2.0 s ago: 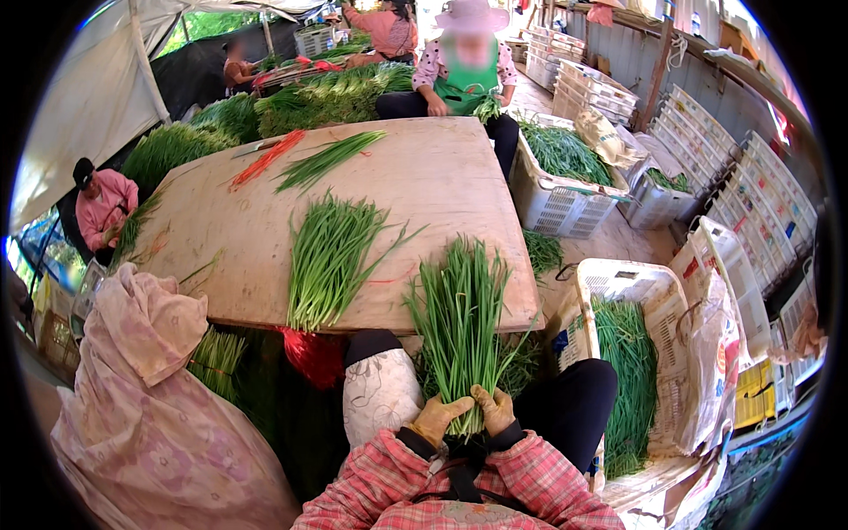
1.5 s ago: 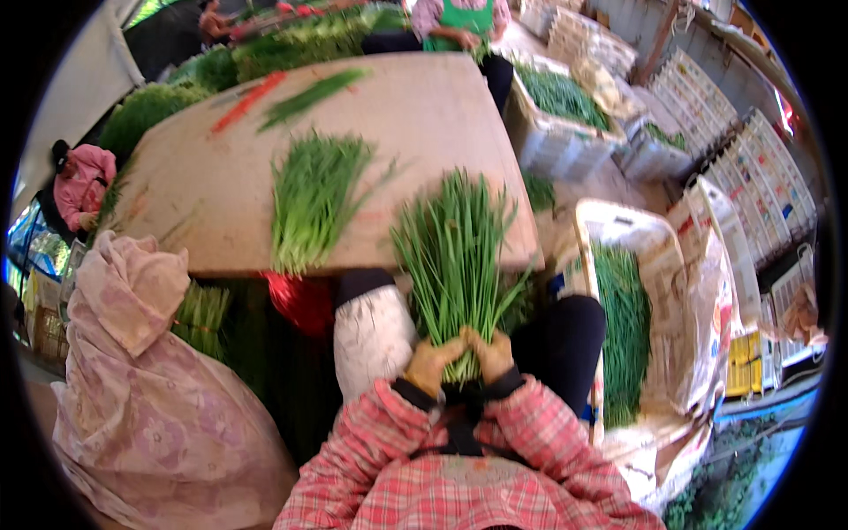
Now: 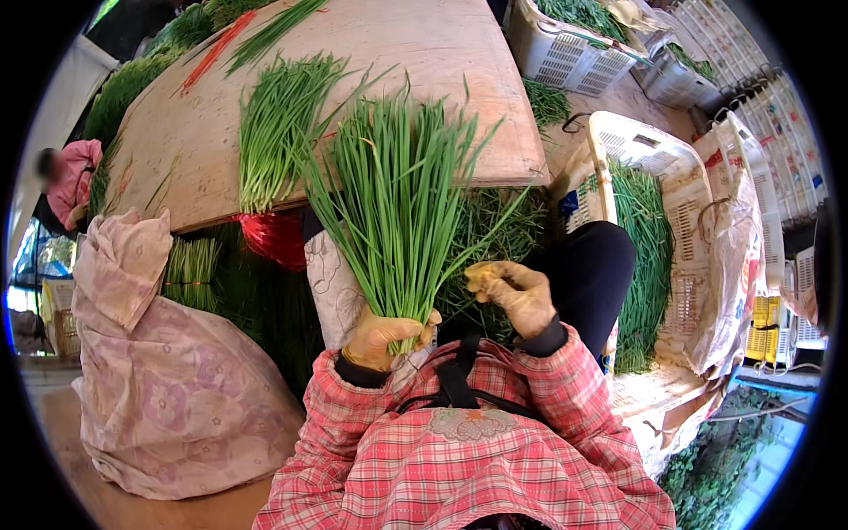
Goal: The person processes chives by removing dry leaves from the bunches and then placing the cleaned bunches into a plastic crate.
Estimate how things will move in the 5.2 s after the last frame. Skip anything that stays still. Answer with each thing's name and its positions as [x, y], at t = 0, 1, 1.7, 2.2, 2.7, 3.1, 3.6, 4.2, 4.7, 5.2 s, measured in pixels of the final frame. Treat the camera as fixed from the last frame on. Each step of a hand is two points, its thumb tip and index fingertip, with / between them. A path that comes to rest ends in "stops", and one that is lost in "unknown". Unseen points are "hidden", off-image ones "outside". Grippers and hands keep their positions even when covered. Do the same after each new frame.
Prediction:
bunch of green chives: [395, 219] [387, 253] [398, 256] [401, 261] [406, 264] [392, 251] [399, 242] [343, 262] [343, 254] [348, 253]
left hand: [417, 329]/[427, 300] [385, 384]/[388, 358] [380, 392]/[385, 357] [385, 386]/[390, 353] [386, 386]/[391, 353] [388, 380]/[393, 349] [386, 375]/[390, 343] [341, 381]/[345, 355] stops
right hand: [484, 278]/[474, 269] [498, 219]/[494, 189] [518, 195]/[518, 178] [502, 219]/[506, 216] [477, 247]/[469, 226] [514, 226]/[509, 222] [417, 302]/[414, 279] [520, 247]/[520, 244] [421, 247]/[423, 237] [479, 250]/[479, 237]

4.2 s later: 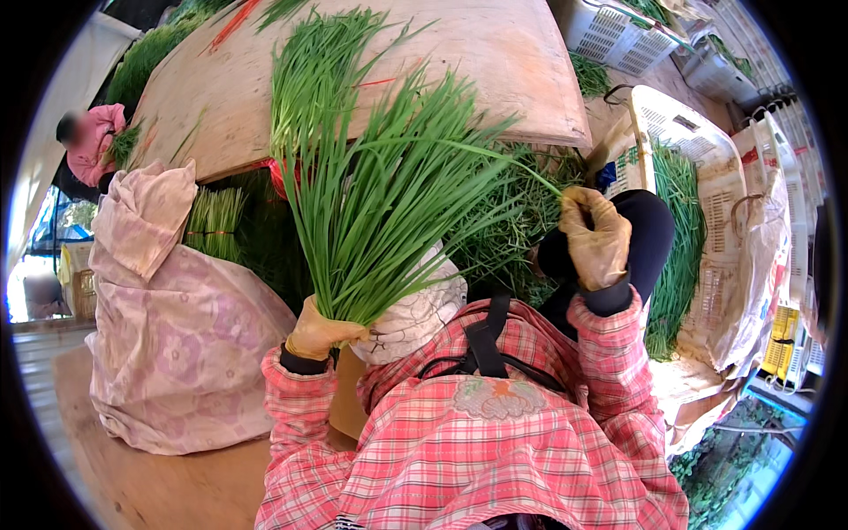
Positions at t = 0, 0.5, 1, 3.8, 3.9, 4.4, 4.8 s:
right hand: [563, 205]/[563, 203] [462, 194]/[464, 184] [520, 204]/[521, 192] [462, 219]/[466, 190] [455, 217]/[456, 202] [561, 194]/[564, 189] [520, 188]/[523, 174]

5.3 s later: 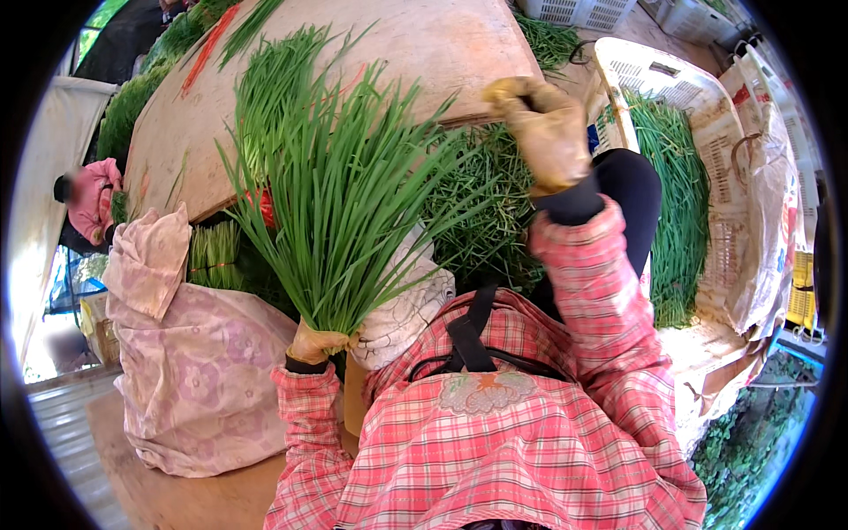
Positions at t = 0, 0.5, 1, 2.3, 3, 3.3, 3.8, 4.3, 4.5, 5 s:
bunch of green chives: [342, 205] [342, 205] [346, 203] [399, 199] [402, 194] [406, 191] [386, 199] [384, 226] [351, 141] [274, 96]
left hand: [344, 343]/[351, 310] [342, 341]/[351, 312] [345, 336]/[346, 306] [321, 271]/[318, 242] [320, 269]/[315, 240] [318, 272]/[310, 244] [312, 277]/[305, 255] [289, 263]/[312, 240] [250, 183]/[237, 141] [293, 132]/[303, 133]
right hand: [487, 102]/[483, 99] [466, 193]/[462, 186] [431, 229]/[430, 213] [472, 192]/[469, 193] [492, 246]/[490, 241] [608, 216]/[614, 208] [465, 205]/[458, 166] [536, 207]/[531, 217] [533, 215]/[528, 214] [509, 235]/[501, 238]

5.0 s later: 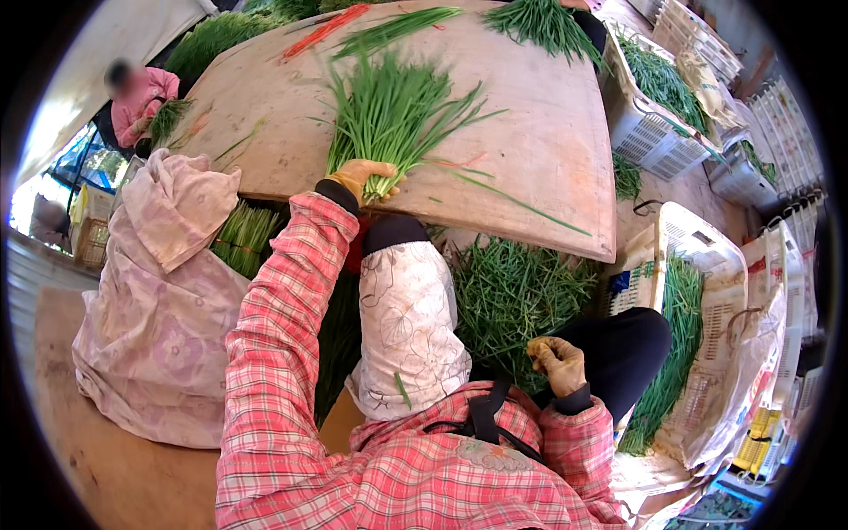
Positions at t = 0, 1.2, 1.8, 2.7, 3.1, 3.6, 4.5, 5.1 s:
bunch of green chives: [388, 126] [400, 129] [401, 132] [399, 134] [399, 134] [401, 127] [408, 117] [408, 117]
left hand: [391, 170]/[396, 175] [400, 157]/[422, 132] [415, 167]/[421, 131] [418, 173]/[424, 132] [418, 174]/[424, 133] [432, 192]/[420, 126] [423, 190]/[431, 145] [420, 188]/[433, 142]
right hand: [539, 346]/[531, 345] [405, 193]/[414, 177] [424, 193]/[424, 191] [417, 198]/[423, 201] [472, 263]/[464, 259] [470, 188]/[473, 186] [453, 187]/[458, 177] [450, 193]/[457, 190]

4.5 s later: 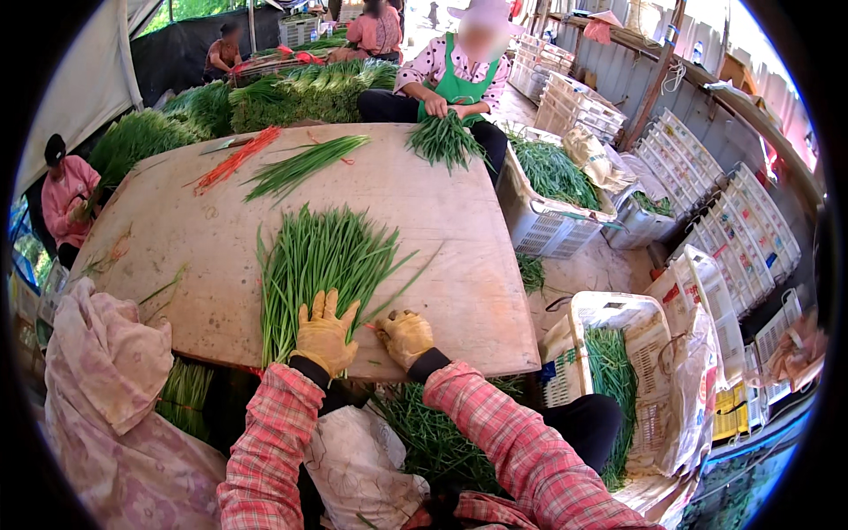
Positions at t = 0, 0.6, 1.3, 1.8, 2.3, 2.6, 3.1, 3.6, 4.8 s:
bunch of green chives: [329, 272] [329, 272] [332, 288] [321, 292] [320, 292] [316, 288] [321, 289] [315, 296] [306, 309]
left hand: [354, 345]/[356, 301] [351, 343]/[357, 298] [304, 321]/[298, 289] [274, 341]/[275, 340] [294, 326]/[289, 331] [326, 326]/[306, 315] [328, 323]/[299, 317] [324, 319]/[305, 319] [372, 370]/[385, 376]
right hand: [380, 336]/[383, 325] [378, 343]/[384, 338] [414, 354]/[415, 345] [463, 397]/[463, 392] [331, 354]/[338, 345] [314, 361]/[329, 351] [326, 373]/[335, 364] [328, 355]/[328, 358] [435, 476]/[423, 464]

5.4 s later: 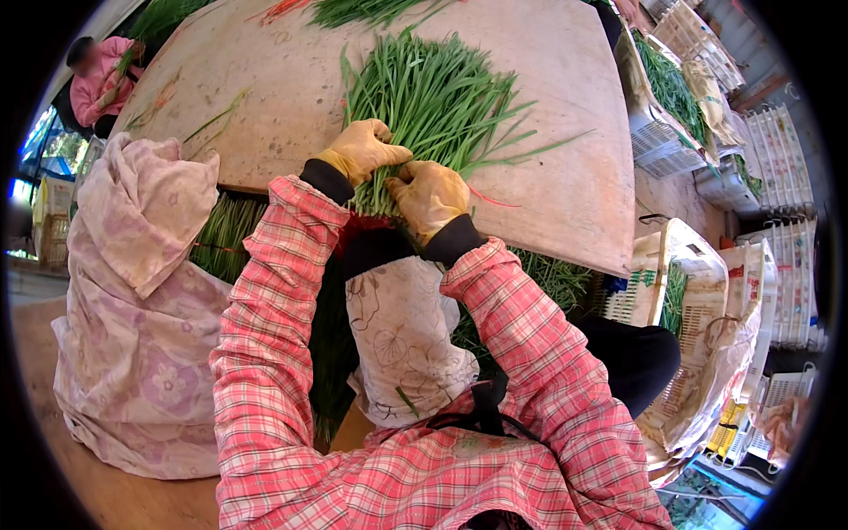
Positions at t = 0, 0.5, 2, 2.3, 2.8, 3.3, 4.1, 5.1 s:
left hand: [407, 150]/[391, 138] [392, 145]/[386, 147] [429, 192]/[441, 151] [417, 195]/[425, 175] [425, 209]/[429, 185] [372, 205]/[365, 178] [387, 165]/[369, 148] [393, 175]/[380, 160]
right hand: [390, 184]/[408, 183] [449, 181]/[448, 185] [460, 172]/[462, 171] [493, 163]/[502, 168] [595, 281]/[596, 282] [406, 185]/[414, 168] [447, 154]/[442, 159] [501, 279]/[499, 273]

